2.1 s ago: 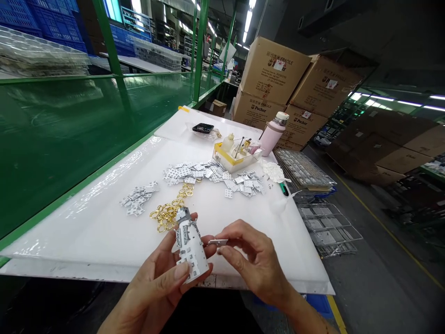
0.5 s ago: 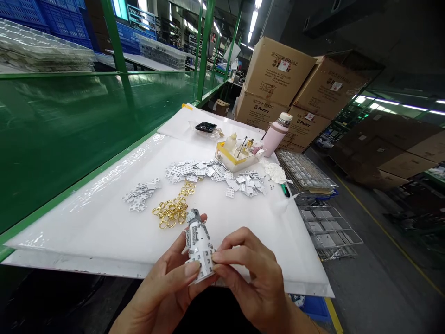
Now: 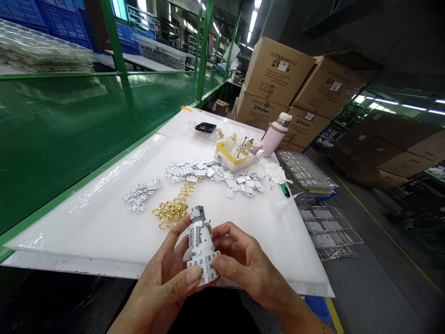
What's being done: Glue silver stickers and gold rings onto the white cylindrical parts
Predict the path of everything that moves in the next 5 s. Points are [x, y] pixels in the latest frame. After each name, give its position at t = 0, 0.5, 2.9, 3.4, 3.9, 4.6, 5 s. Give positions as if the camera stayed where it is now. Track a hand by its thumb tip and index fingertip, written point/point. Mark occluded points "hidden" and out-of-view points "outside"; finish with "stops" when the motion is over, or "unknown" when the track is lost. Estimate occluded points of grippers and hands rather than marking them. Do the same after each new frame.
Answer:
white cylindrical part with gray tip: [201, 246] [209, 228] [212, 237] [208, 231] stops
white glue squeeze bottle: [280, 205] [280, 205] [280, 205] [287, 208] [280, 223] [274, 223] [274, 225]
small silver sticker piece: [214, 257] [216, 243] hidden hidden hidden hidden hidden
left hand: [205, 258]/[195, 216] [207, 246]/[198, 251] [205, 254]/[206, 241] [194, 255]/[200, 241] [200, 250]/[202, 242] stops
right hand: [211, 264]/[205, 243] [209, 247]/[215, 224] [294, 219]/[296, 209] [286, 207]/[287, 215] [277, 219]/[269, 218] [270, 219]/[262, 220] [269, 220]/[262, 221]

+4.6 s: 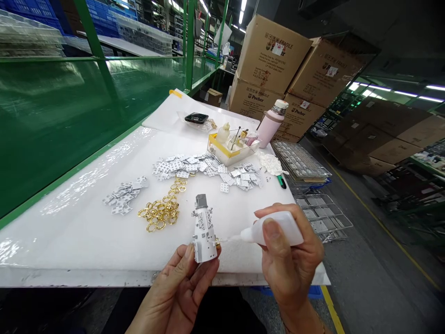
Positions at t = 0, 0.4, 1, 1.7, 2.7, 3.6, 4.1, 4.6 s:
white cylindrical part with gray tip: [204, 229] [204, 230] [204, 230] [204, 230] hidden hidden [147, 222] [159, 223]
white glue squeeze bottle: [272, 230] [272, 231] [282, 238] [275, 238] [281, 208] [276, 210] stops
small silver sticker piece: hidden hidden hidden hidden hidden hidden [173, 209] [203, 227]
right hand: [266, 220]/[257, 220] [266, 221]/[258, 221] [274, 226]/[264, 226] [265, 226]/[259, 226] [281, 209]/[291, 203] [155, 182]/[157, 184] [176, 209]/[180, 212] [214, 223]/[207, 237]

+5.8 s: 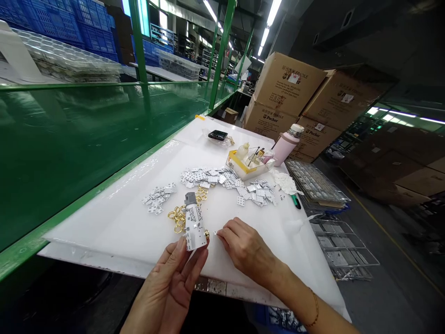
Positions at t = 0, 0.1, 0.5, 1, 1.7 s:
small silver sticker piece: [216, 233] [218, 233] [208, 229] [204, 232] [209, 242]
left hand: [185, 245]/[184, 242] [184, 245]/[183, 242] [191, 244]/[191, 237] [191, 244]/[191, 238] [196, 241]/[191, 246]
right hand: [221, 233]/[218, 243] [223, 232]/[219, 241] [219, 237]/[211, 235] [210, 242]/[204, 236] [209, 244]/[211, 228]

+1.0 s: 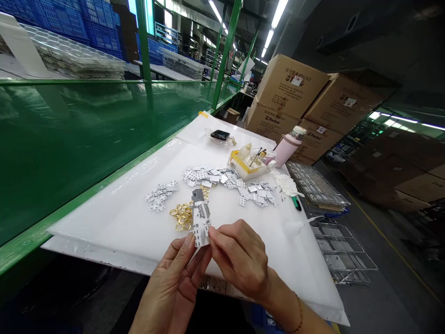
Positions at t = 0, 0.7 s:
small silver sticker piece: [208, 230] [212, 240]
right hand: [213, 240]/[207, 233] [213, 241]/[215, 226]

